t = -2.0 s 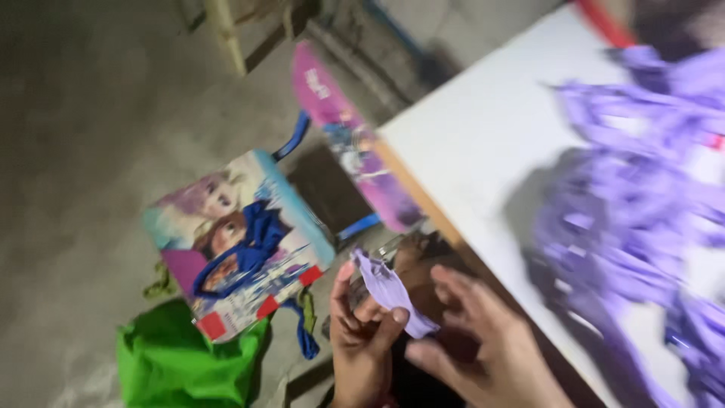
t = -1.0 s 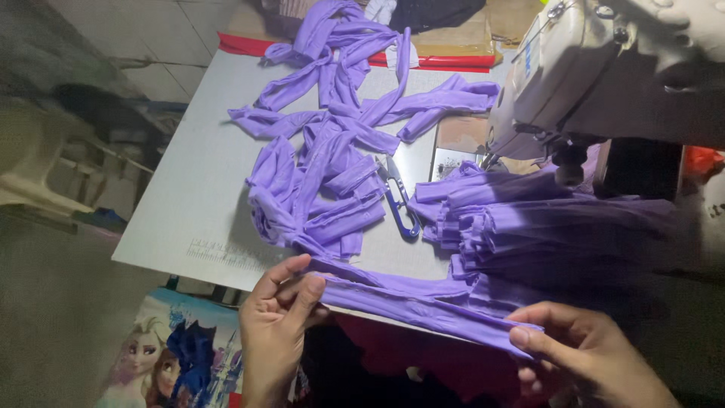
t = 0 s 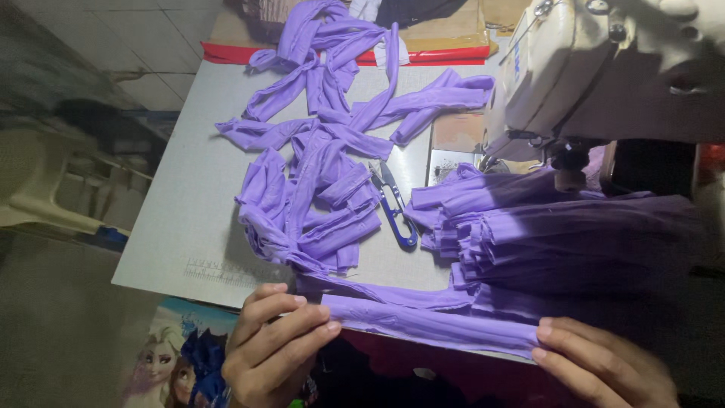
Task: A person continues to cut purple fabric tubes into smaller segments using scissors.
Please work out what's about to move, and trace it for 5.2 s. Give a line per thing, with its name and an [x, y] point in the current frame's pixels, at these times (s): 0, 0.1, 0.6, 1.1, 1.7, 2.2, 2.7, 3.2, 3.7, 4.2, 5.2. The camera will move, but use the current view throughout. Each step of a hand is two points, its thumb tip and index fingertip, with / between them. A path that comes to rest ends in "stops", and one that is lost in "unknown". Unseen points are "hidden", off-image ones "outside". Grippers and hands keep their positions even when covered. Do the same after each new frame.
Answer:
short purple fabric tube: [431, 328] [424, 325] [428, 345] [401, 311] [388, 332] [391, 324] [393, 330] [394, 328] [394, 320] [394, 327] [407, 327]
left hand: [320, 333]/[340, 324] [315, 330]/[333, 320] [340, 307]/[336, 292] [304, 277]/[297, 271] [325, 295]/[321, 287] [377, 318]/[355, 263] [387, 317]/[367, 276] [388, 318]/[371, 283] [391, 322]/[371, 291] [368, 312]/[355, 267] [403, 331]/[380, 303]
right hand: [570, 386]/[532, 350] [560, 385]/[523, 350] [526, 384]/[525, 388] [483, 366]/[479, 343] [446, 398]/[442, 363] [399, 339]/[395, 344] [410, 335]/[405, 348] [410, 330]/[405, 353] [421, 322]/[408, 329] [410, 336]/[404, 341] [410, 344]/[421, 344]

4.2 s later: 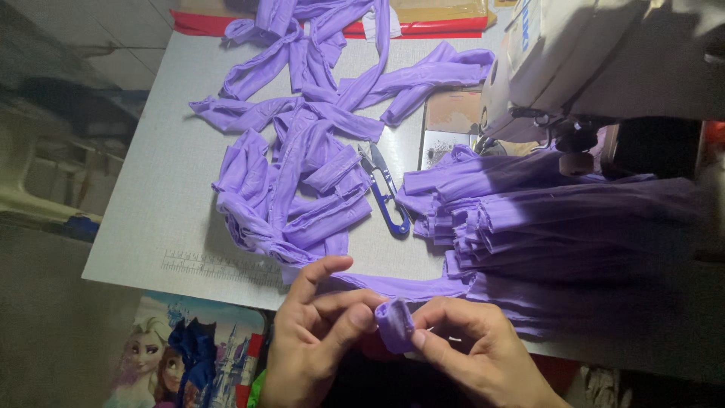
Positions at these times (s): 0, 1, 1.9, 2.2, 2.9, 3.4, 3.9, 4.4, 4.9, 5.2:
short purple fabric tube: [395, 325] [409, 328] [401, 317] [399, 322] [404, 331] [398, 339] [394, 331] [389, 324] [432, 363] [571, 301]
left hand: [367, 311]/[351, 261] [405, 332]/[379, 301] [405, 331]/[392, 322] [401, 337]/[411, 321] [394, 324]/[401, 326] [389, 329]/[393, 351] [388, 330]/[392, 323] [392, 355]/[393, 324] [355, 332]/[340, 319] [493, 304]/[488, 274]
right hand: [412, 334]/[406, 340] [413, 347]/[425, 346] [410, 331]/[407, 328] [413, 333]/[405, 324] [416, 322]/[418, 336] [402, 323]/[407, 334] [402, 334]/[408, 342] [395, 337]/[393, 340] [507, 395]/[498, 378] [668, 333]/[684, 296]

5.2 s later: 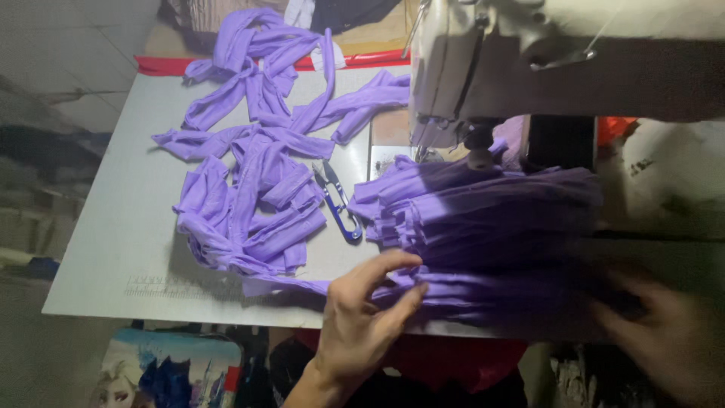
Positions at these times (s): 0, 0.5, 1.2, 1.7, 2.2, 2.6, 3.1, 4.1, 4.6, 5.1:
blue thread snips: [339, 204] [334, 186] [394, 288] [441, 367] [415, 356] [413, 354] [452, 361] [541, 360] [409, 349] [431, 337]
long chain of purple fabric tubes: [229, 244] [260, 275] [261, 276] [268, 286] [270, 284] [271, 284] [271, 285] [260, 263] stops
left hand: [424, 288]/[417, 262] [379, 297]/[380, 288] [380, 296]/[383, 285] [393, 297]/[387, 292] [393, 300]/[388, 297] [394, 301]/[389, 298] [398, 332]/[392, 325] [377, 295]/[367, 274] [376, 293]/[366, 304] [384, 316]/[368, 320]
right hand: [597, 310]/[607, 276] [359, 225]/[345, 222] [341, 160]/[338, 179] [446, 352]/[423, 366] [425, 336]/[396, 354] [421, 332]/[395, 346] [421, 376]/[405, 331] [550, 330]/[500, 323] [419, 326]/[383, 354] [413, 347]/[393, 330]

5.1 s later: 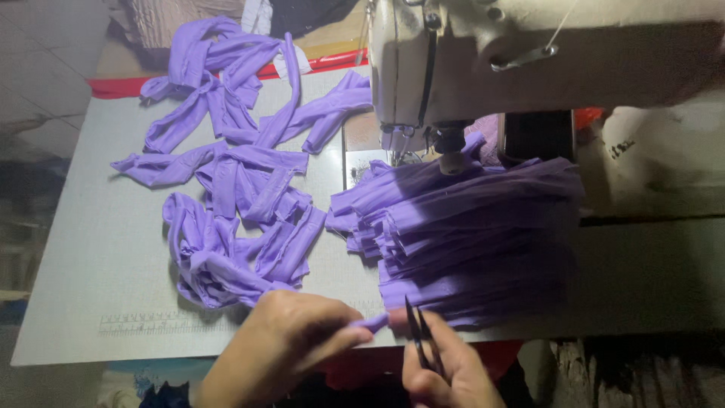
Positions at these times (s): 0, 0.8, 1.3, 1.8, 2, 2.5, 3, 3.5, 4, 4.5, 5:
blue thread snips: [425, 343] hidden hidden [686, 288] [673, 260] [421, 358] [403, 352] [398, 346] [395, 342] [412, 318] hidden
long chain of purple fabric tubes: [240, 283] [306, 248] [295, 255] [265, 266] [252, 273] [241, 268] [238, 272] [237, 276] [234, 277] [221, 300] [355, 295]
left hand: [370, 335]/[355, 339] [148, 201]/[149, 195] [144, 238]/[143, 225] [351, 291]/[361, 274] [356, 302]/[352, 302] [365, 293]/[361, 301] [364, 300]/[362, 306] [361, 306]/[358, 313] [359, 307]/[355, 313] [365, 334]/[365, 325] [236, 297]/[242, 280]
right hand: [406, 359]/[385, 341] [681, 279]/[675, 274] [648, 278]/[656, 274] [621, 279]/[619, 283] [622, 272]/[626, 255] [438, 335]/[392, 364] [410, 327]/[376, 365] [403, 319]/[374, 357] [399, 317]/[374, 353] [401, 315]/[385, 306] [681, 244]/[679, 269]

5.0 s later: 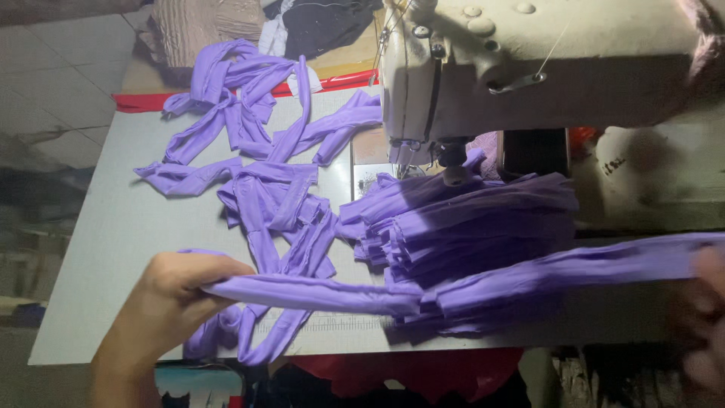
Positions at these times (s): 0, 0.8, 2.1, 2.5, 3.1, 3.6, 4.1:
long chain of purple fabric tubes: [362, 298] [257, 291] [234, 290] [231, 288] [328, 307] [325, 294] [320, 294]
left hand: [252, 296]/[258, 281] [383, 303]/[368, 292] [353, 299]/[346, 302] [352, 305]/[345, 308] [318, 327]/[325, 317] [344, 300]/[334, 308] [339, 301]/[315, 321]
right hand: [674, 253]/[673, 277] [571, 296]/[571, 256] [414, 330]/[380, 364] [400, 318]/[380, 354] [636, 270]/[644, 280] [529, 309]/[530, 328] [412, 323]/[384, 353]

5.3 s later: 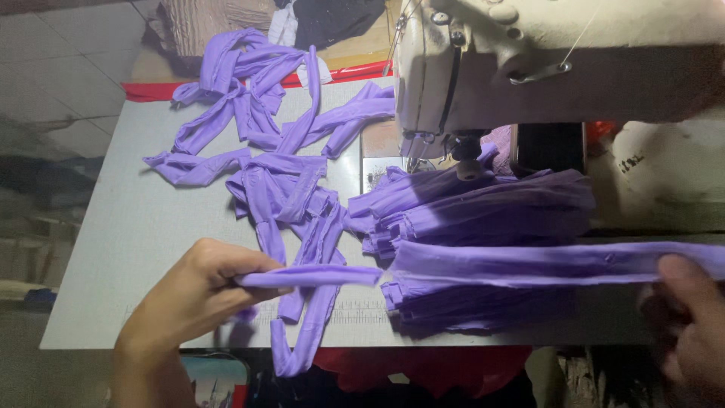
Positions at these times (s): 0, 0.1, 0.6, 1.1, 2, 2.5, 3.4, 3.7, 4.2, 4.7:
blue thread snips: [651, 290] [670, 286] [592, 312] [505, 342] [423, 341] [506, 307] [636, 254] [560, 281] [487, 311] [414, 340]
long chain of purple fabric tubes: [340, 275] [345, 287] [329, 292] [337, 284] [328, 285] [340, 262] [322, 286] [294, 284] [333, 272] [324, 282]
left hand: [291, 298]/[297, 302] [301, 313]/[302, 312] [326, 306]/[331, 282] [373, 290]/[372, 284] [364, 289]/[366, 294] [278, 283]/[294, 281] [328, 300]/[314, 255] [396, 294]/[384, 275] [389, 295]/[379, 268] [379, 295]/[376, 287]
right hand: [663, 260]/[667, 278] [623, 266]/[635, 252] [590, 268]/[611, 232] [518, 341]/[473, 307] [426, 329]/[399, 340] [671, 245]/[667, 292] [615, 279]/[605, 248] [534, 287]/[552, 271] [518, 330]/[491, 299] [418, 320]/[390, 338]

